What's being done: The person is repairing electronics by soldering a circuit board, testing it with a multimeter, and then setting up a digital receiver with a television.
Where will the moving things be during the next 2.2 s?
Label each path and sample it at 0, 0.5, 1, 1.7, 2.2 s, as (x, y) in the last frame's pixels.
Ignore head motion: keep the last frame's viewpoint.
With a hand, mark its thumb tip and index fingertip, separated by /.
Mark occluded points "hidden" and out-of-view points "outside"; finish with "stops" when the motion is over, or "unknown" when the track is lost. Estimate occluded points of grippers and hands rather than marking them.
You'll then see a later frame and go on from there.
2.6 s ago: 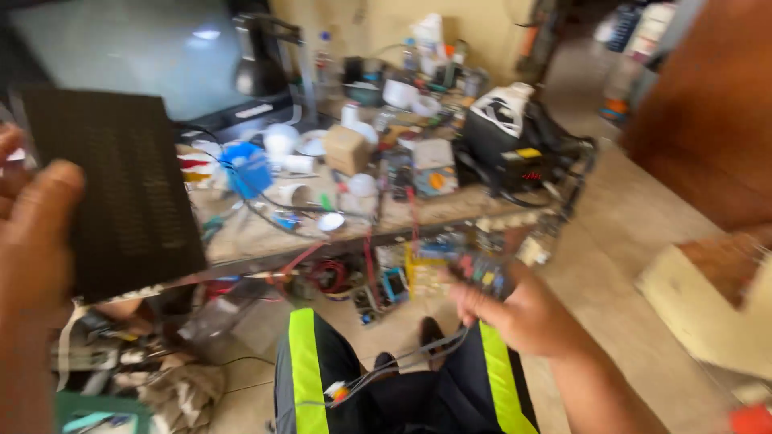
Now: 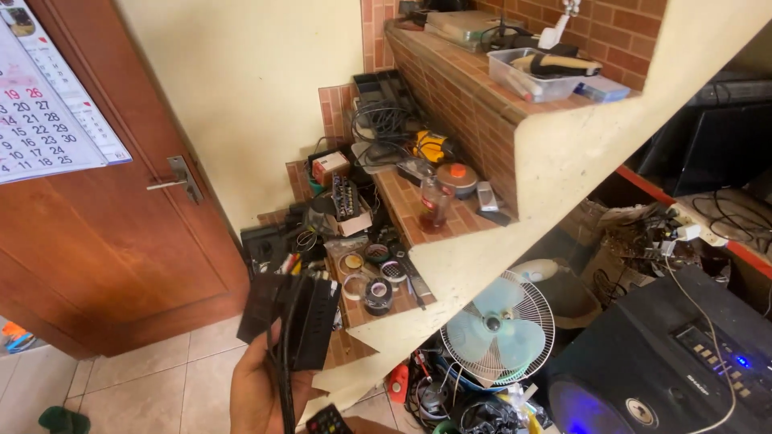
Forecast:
black digital receiver box with cables: (289, 319) (299, 257) (336, 67) (467, 15) (411, 10)
black remote control: hidden hidden (413, 62) outside outside
left hand: (277, 326)/(291, 308) (281, 258)/(306, 259) (336, 66)/(343, 75) (475, 5)/(435, 20) (402, 28)/(406, 19)

